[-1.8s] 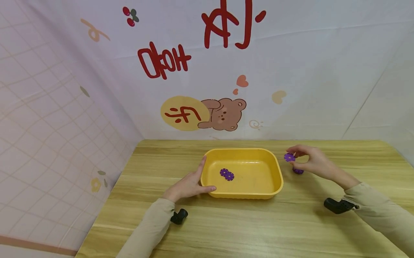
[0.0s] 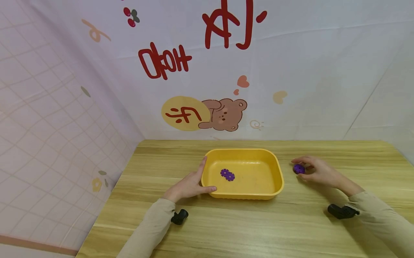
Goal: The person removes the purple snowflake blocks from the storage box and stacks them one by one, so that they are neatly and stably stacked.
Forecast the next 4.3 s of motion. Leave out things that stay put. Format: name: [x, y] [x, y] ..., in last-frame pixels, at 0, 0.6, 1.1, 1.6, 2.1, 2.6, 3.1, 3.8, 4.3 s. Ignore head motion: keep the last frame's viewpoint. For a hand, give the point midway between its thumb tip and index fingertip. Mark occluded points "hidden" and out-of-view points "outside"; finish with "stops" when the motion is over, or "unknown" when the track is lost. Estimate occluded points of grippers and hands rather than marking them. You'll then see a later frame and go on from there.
purple snowflake block: [230, 177] [230, 177] [230, 177] [230, 177] [230, 177] [230, 177] [230, 177] [228, 177] [231, 165]
right hand: [297, 170] [296, 168] [274, 154] [247, 161] [230, 170] [231, 177] [230, 179] [228, 180] [232, 168]

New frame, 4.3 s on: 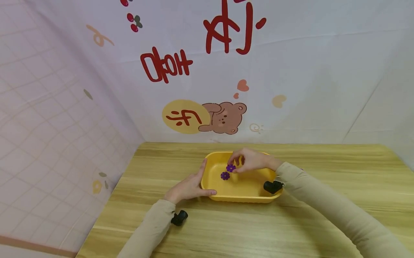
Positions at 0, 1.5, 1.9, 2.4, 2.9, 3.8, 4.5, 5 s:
purple snowflake block: [231, 168] [268, 164] [281, 166] [293, 167] [302, 170] stops
right hand: [232, 170] [270, 167] [281, 168] [294, 168] [304, 171] stops

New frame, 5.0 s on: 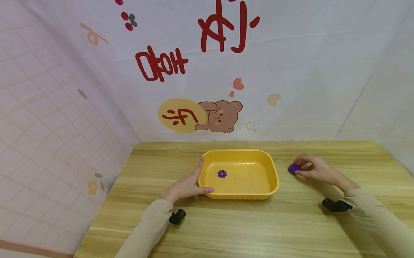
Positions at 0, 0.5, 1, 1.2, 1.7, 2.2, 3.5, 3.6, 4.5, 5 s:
purple snowflake block: [222, 173] [222, 173] [222, 173] [222, 173] [222, 173] [222, 173] [222, 177] [222, 177] [223, 171] [227, 161]
right hand: [297, 170] [289, 159] [261, 149] [249, 149] [230, 158] [222, 170] [222, 180] [222, 180] [223, 175] [227, 164]

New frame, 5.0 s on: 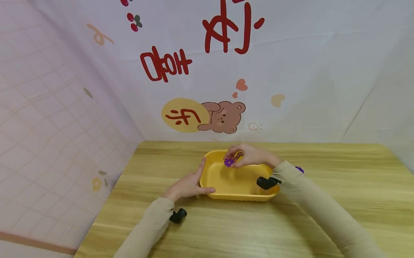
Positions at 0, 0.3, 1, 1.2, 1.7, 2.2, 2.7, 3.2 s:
purple snowflake block: [229, 162] [237, 158] [263, 154] [272, 155] [289, 160] [297, 166] [298, 169] [297, 170]
right hand: [229, 165] [237, 161] [263, 156] [272, 157] [291, 162] [299, 167] stops

